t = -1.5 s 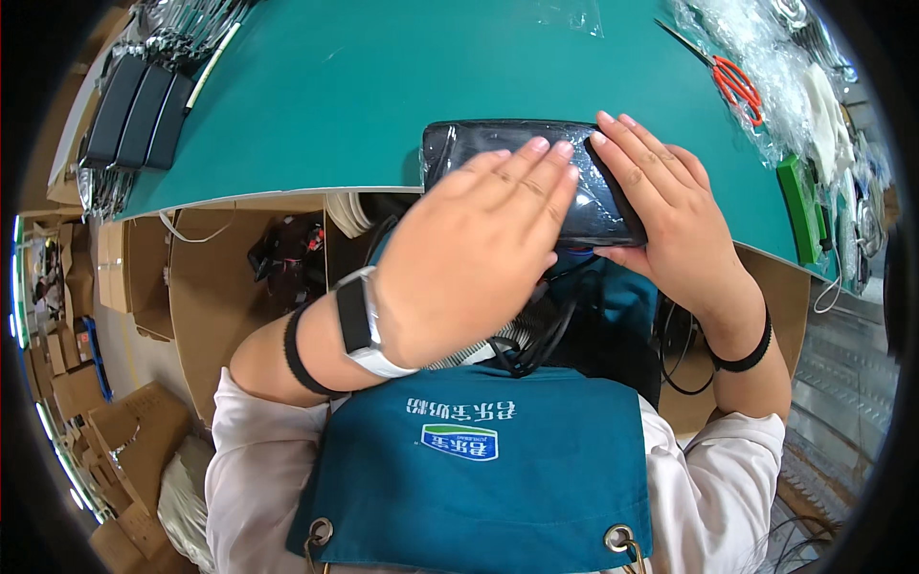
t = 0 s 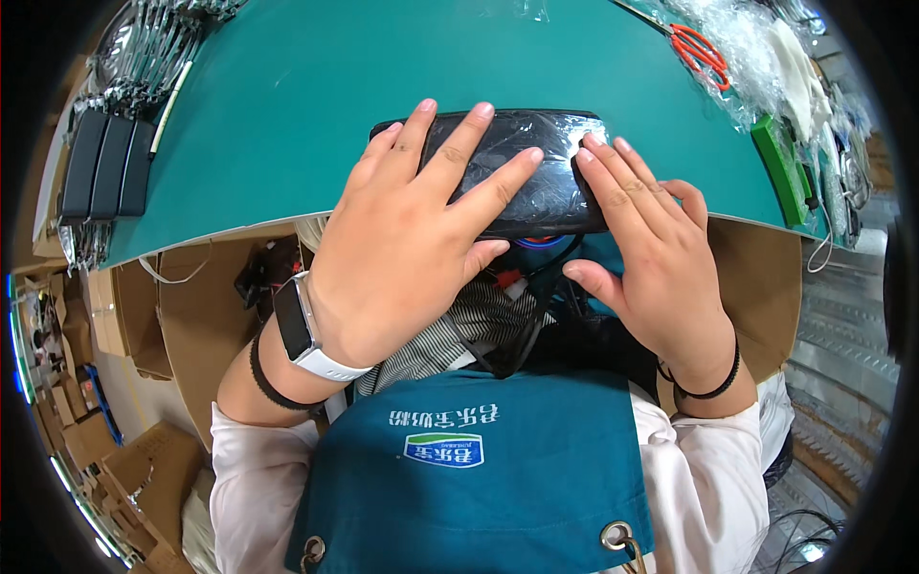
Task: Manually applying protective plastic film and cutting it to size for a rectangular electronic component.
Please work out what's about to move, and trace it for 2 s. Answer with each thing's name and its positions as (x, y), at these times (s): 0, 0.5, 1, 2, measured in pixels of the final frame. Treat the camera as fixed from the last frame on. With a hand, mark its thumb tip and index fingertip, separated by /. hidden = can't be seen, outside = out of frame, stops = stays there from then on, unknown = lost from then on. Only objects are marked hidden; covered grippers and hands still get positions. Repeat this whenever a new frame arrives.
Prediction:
black rectangular component covered in plastic film: (492, 172) (491, 176) (497, 173) (574, 341)
left hand: (475, 246)/(524, 147) (478, 249)/(502, 137) (553, 243)/(575, 131) (505, 371)/(595, 291)
right hand: (563, 272)/(590, 156) (551, 254)/(540, 126) (571, 170)/(582, 103) (760, 168)/(687, 206)

